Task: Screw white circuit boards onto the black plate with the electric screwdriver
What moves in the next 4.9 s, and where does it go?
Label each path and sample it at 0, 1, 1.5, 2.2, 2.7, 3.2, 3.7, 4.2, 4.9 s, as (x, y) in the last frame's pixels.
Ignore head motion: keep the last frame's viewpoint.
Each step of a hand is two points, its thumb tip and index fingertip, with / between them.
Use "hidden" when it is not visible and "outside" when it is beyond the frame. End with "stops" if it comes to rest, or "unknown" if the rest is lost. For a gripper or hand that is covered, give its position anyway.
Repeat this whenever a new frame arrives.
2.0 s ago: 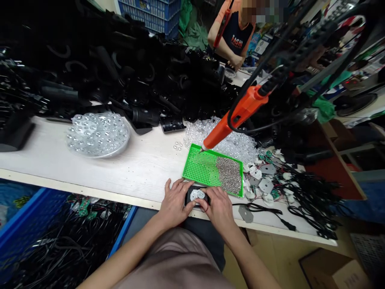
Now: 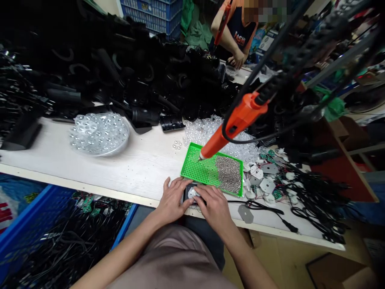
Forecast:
orange electric screwdriver: (235, 124) (235, 124) (235, 124) (276, 167) (245, 169) (285, 179) (251, 187) (256, 204) (247, 168)
left hand: (191, 198)/(192, 182) (187, 193)/(191, 184) (193, 197)/(197, 183) (193, 193)/(196, 183) (195, 194)/(197, 186) (196, 194)/(197, 185) (196, 195)/(198, 186) (195, 196)/(199, 188) (193, 195)/(187, 181)
right hand: (195, 196)/(192, 189) (195, 196)/(192, 189) (208, 130)/(255, 101) (250, 172)/(242, 153) (231, 176)/(221, 156) (268, 188)/(240, 151) (236, 196)/(218, 169) (233, 200)/(215, 178) (230, 171)/(223, 157)

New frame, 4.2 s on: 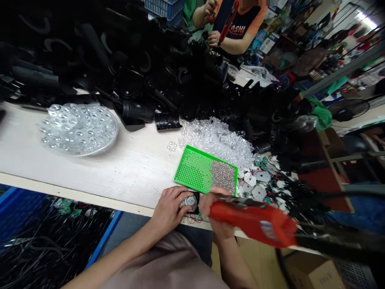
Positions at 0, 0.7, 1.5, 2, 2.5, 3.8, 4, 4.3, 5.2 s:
orange electric screwdriver: (253, 220) (244, 178) (275, 203) (238, 204) (234, 216) (277, 207) (243, 201) (236, 203) (258, 180)
left hand: (189, 204)/(193, 196) (186, 202)/(181, 188) (188, 205)/(182, 189) (188, 203)/(182, 190) stops
right hand: (233, 222)/(213, 192) (230, 185)/(222, 167) (258, 217)/(226, 169) (212, 223)/(197, 186) (223, 223)/(199, 189) (259, 225)/(225, 175) (220, 226)/(200, 185) (213, 225)/(195, 186) (247, 191)/(232, 166)

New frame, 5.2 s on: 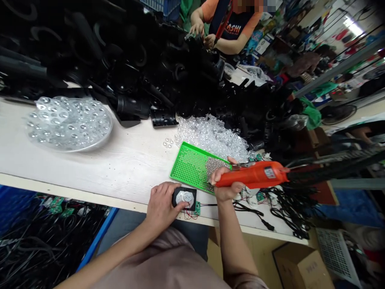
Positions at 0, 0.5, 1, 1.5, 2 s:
orange electric screwdriver: (251, 175) (237, 174) (252, 198) (235, 207) hidden
right hand: (242, 184)/(227, 161) (225, 182)/(216, 162) (245, 216)/(218, 173) (217, 216)/(203, 197) unknown

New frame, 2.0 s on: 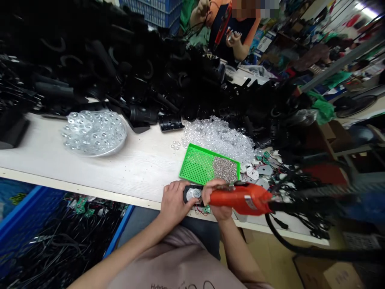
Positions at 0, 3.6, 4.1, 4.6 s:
clear plastic multi-lens disc: hidden hidden (239, 199) (187, 225)

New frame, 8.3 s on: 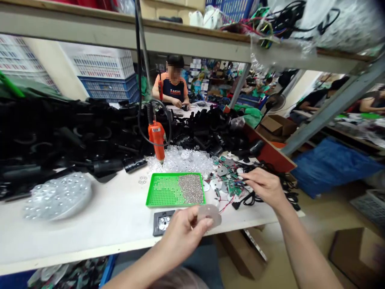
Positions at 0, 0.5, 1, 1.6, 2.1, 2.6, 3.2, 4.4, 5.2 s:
white circuit board with black cord: (209, 216) (179, 204) (175, 230) (172, 227) (172, 227) (172, 227) (173, 224) (172, 226) (170, 227)
left hand: (214, 219)/(210, 229) (177, 203)/(179, 197) (155, 237)/(152, 215) (161, 235)/(159, 214) (158, 222)/(159, 213) (160, 222)/(160, 214) (160, 221)/(160, 213) (158, 222)/(161, 214) (155, 222)/(160, 212)
right hand: (246, 180)/(239, 176) (178, 224)/(187, 189) (176, 235)/(168, 230) (171, 235)/(162, 226) (169, 233)/(165, 227) (185, 224)/(183, 219) (195, 222)/(188, 214) (163, 224)/(165, 218) (159, 223)/(163, 219)

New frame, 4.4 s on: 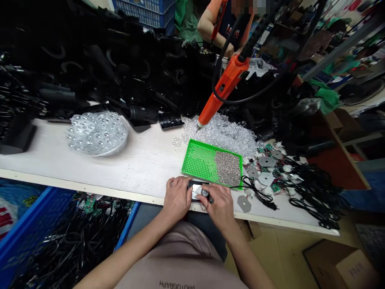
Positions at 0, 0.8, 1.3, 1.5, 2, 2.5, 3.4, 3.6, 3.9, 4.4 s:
orange electric screwdriver: (224, 88) (224, 88) (224, 88) (224, 88) (258, 124) (249, 154) (266, 171) (256, 176) (248, 178) (253, 187)
left hand: (190, 187)/(193, 180) (189, 186)/(193, 179) (186, 188)/(194, 178) (196, 194)/(200, 182) (199, 193)/(201, 183) stops
right hand: (200, 193)/(201, 188) (195, 190)/(197, 187) (235, 167)/(247, 147) (211, 119)/(256, 93) (224, 135)/(230, 118) (235, 159)/(228, 146) (257, 183)/(228, 159) (243, 188)/(220, 168) (229, 188)/(215, 171) (233, 193)/(215, 170)

